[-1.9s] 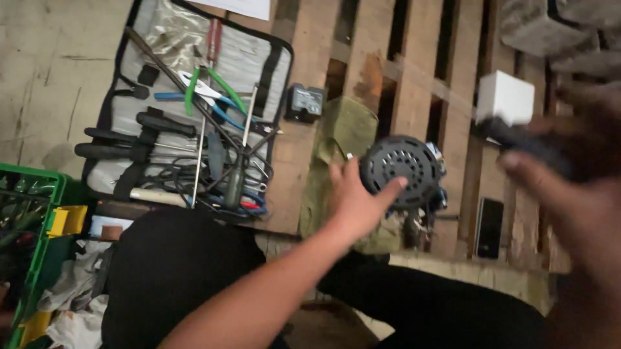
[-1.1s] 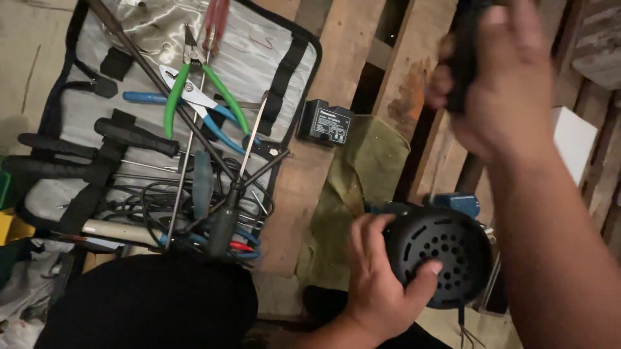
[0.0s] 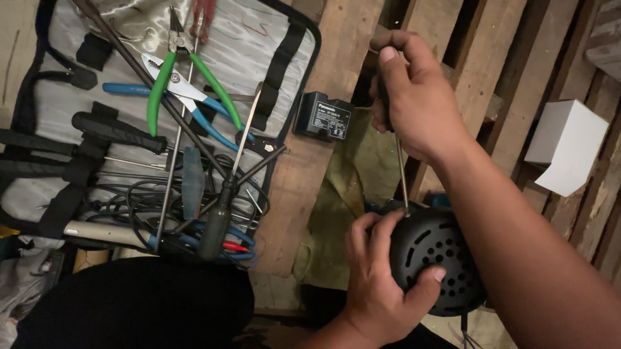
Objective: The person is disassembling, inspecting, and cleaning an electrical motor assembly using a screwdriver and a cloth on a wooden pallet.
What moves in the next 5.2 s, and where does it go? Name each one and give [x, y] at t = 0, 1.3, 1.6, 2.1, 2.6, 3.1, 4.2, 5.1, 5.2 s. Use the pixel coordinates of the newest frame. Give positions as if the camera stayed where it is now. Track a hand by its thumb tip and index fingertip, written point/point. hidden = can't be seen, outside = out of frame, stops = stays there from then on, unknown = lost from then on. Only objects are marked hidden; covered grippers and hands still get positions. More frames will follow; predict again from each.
black-handled screwdriver: [391, 116] [367, 123] [368, 120] [412, 91] [524, 273] [514, 262] outside outside outside
black perforated fan cover: [440, 263] [435, 262] [435, 261] [438, 265] [457, 285] [449, 271] [319, 289] [350, 280] [348, 278]
left hand: [437, 270]/[401, 213] [429, 264]/[400, 216] [430, 265]/[400, 214] [432, 267]/[400, 217] [437, 281]/[420, 220] [420, 247]/[403, 202] [295, 302]/[305, 277] [334, 303]/[328, 298] [331, 299]/[324, 296]
right hand: [386, 52]/[372, 46] [351, 48]/[330, 76] [357, 30]/[349, 64] [443, 3]/[396, 20] [502, 265]/[480, 249] [494, 239]/[489, 238] outside outside outside

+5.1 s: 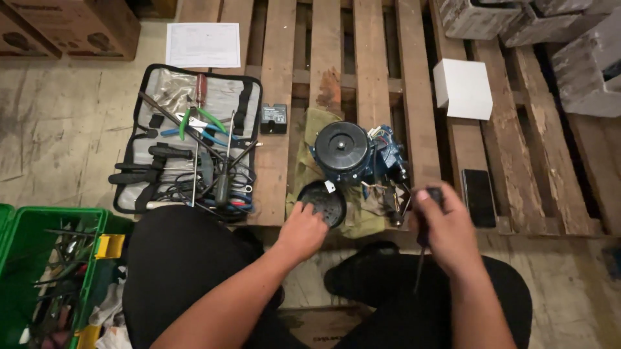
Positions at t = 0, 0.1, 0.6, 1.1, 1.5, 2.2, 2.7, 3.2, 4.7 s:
black-handled screwdriver: [424, 236] [432, 215] [372, 89] [357, 85] [347, 90] [341, 90] [319, 92] [330, 82] [315, 107]
left hand: [321, 229]/[318, 230] [320, 229]/[316, 230] [340, 170]/[323, 130] [366, 170]/[344, 113] [365, 168]/[344, 110] [366, 166]/[341, 112] [363, 164]/[343, 120] [365, 170]/[346, 126] [342, 131]/[331, 142]
right hand: [422, 194]/[414, 191] [436, 179]/[429, 173] [392, 45]/[376, 60] [369, 55]/[357, 72] [355, 61]/[346, 74] [350, 63]/[342, 74] [297, 93]/[297, 93] [315, 76]/[318, 85] [327, 135]/[326, 110]

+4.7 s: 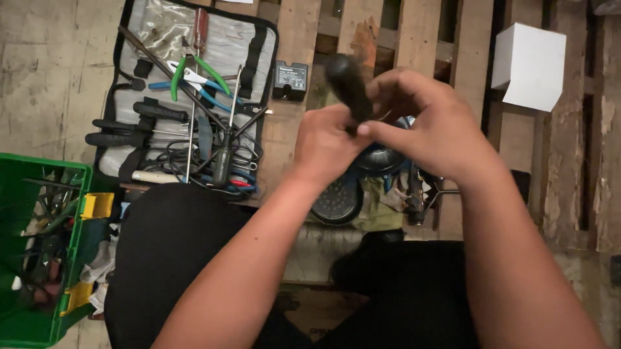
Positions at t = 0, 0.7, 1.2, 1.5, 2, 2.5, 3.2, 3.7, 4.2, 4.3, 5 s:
black-handled screwdriver: [351, 92] [383, 88] [376, 89] [392, 80] [373, 104] [375, 82] [385, 82] [422, 39] [418, 79] [434, 71] [413, 95]
black plastic fan impeller: [381, 155] [381, 155] [387, 150] [383, 147] [387, 151] [389, 147] [395, 144] [395, 144] [395, 144] [395, 144] [390, 140]
left hand: [381, 126]/[363, 136] [386, 132]/[379, 130] [375, 149]/[386, 127] [380, 183]/[388, 107] [386, 178]/[390, 123] [383, 175]/[392, 110] [374, 138]/[380, 134] [377, 140]/[379, 134] [337, 107]/[351, 106] [332, 110]/[340, 118] [356, 120]/[341, 146]
right hand: [362, 135]/[367, 98] [381, 120]/[374, 114] [380, 120]/[368, 114] [392, 111]/[370, 116] [377, 132]/[372, 125] [387, 116]/[376, 118] [388, 119]/[387, 129] [437, 87]/[422, 93] [432, 114]/[424, 114] [431, 109]/[428, 111] [412, 122]/[413, 140]

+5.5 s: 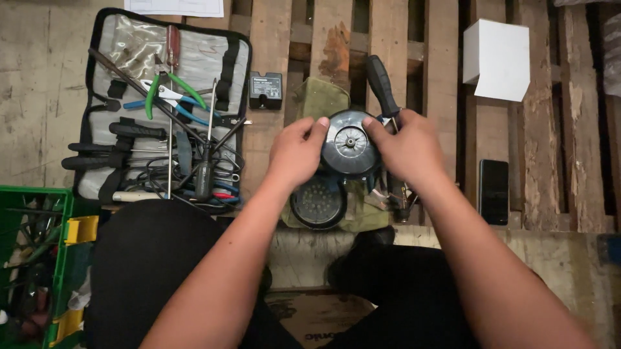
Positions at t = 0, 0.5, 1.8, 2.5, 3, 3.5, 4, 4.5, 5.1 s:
black-handled screwdriver: [384, 95] [384, 97] [566, 94] [543, 192] [526, 184] [481, 154] [472, 149] [482, 155] [444, 135]
black perforated fan cover: [318, 202] [318, 202] [318, 202] [318, 202] [311, 200] [197, 156] [166, 164] [170, 166] [161, 162]
black plastic fan impeller: [350, 142] [351, 142] [318, 202] [320, 208] [312, 202] [197, 155] [166, 160] [173, 162] [164, 160]
left hand: [326, 121]/[320, 145] [329, 118]/[327, 140] [319, 237]/[317, 232] [306, 208]/[300, 211] [288, 198]/[276, 202] [147, 179]/[151, 180] [138, 192]/[139, 202] [135, 170]/[138, 170] [289, 148]/[293, 130]
right hand: [365, 123]/[385, 139] [371, 120]/[387, 138] [555, 124]/[540, 156] [532, 214]/[537, 250] [518, 202]/[528, 240] [477, 171]/[478, 200] [468, 169]/[463, 195] [477, 173]/[486, 207] [408, 163]/[424, 158]

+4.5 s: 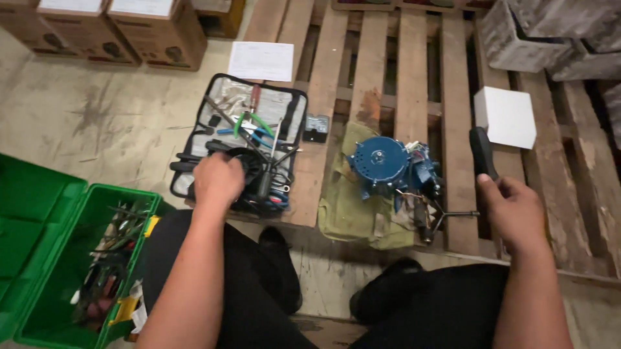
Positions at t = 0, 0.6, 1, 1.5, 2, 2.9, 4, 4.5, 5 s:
black-handled screwdriver: [484, 162] [459, 164] [377, 179] [392, 170] [437, 248] [359, 233] [359, 231] [370, 236] [370, 236]
blue electric motor: [388, 165] [388, 165] [381, 152] [381, 152] [390, 157] stops
beige cleaning rag: [406, 212] [406, 212] [406, 212] [406, 212] [406, 212] [406, 210] [394, 211] [391, 217] [401, 227]
left hand: [230, 160]/[228, 166] [336, 154]/[339, 146] [330, 146]/[335, 150] [334, 149]/[340, 150] [336, 158]/[334, 162] [346, 216]/[343, 210] [358, 215]/[354, 209] [368, 235]/[372, 231] [379, 221]/[391, 216]
right hand: [483, 177]/[494, 207] [426, 168]/[439, 165] [382, 162]/[389, 160] [376, 153]/[390, 154] [444, 232]/[452, 249] [413, 223]/[416, 222] [382, 237]/[383, 235] [380, 249]/[377, 245] [433, 243]/[418, 209]

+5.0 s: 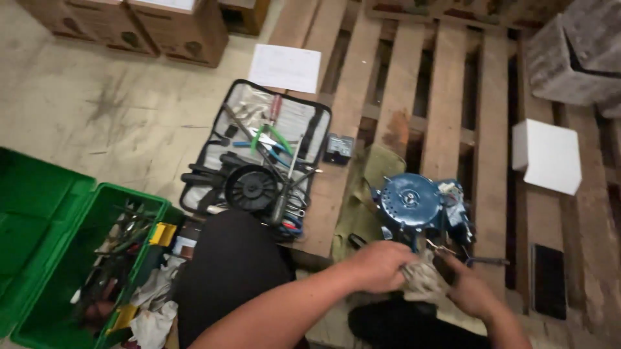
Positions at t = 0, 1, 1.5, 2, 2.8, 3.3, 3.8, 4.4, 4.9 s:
blue electric motor: [419, 204] [419, 204] [419, 204] [432, 197] [417, 205] [410, 200] [423, 198] [430, 203] [434, 206]
beige cleaning rag: [423, 277] [421, 246] [453, 231] [400, 183] [410, 184] [428, 186] [414, 207] [409, 190] [415, 200]
left hand: [402, 274]/[415, 268] [408, 253]/[418, 249] [416, 242]/[407, 236] [400, 222]/[385, 204] [403, 226]/[387, 198] [406, 229]/[388, 188] [397, 227]/[391, 190] [391, 222]/[388, 193] [381, 214]/[383, 206]
right hand: [454, 294]/[440, 251] [471, 278]/[469, 266] [490, 220]/[493, 197] [397, 202]/[399, 189] [410, 193]/[418, 179] [429, 200]/[435, 190] [411, 237]/[414, 215] [398, 212]/[407, 186] [391, 201]/[407, 186]

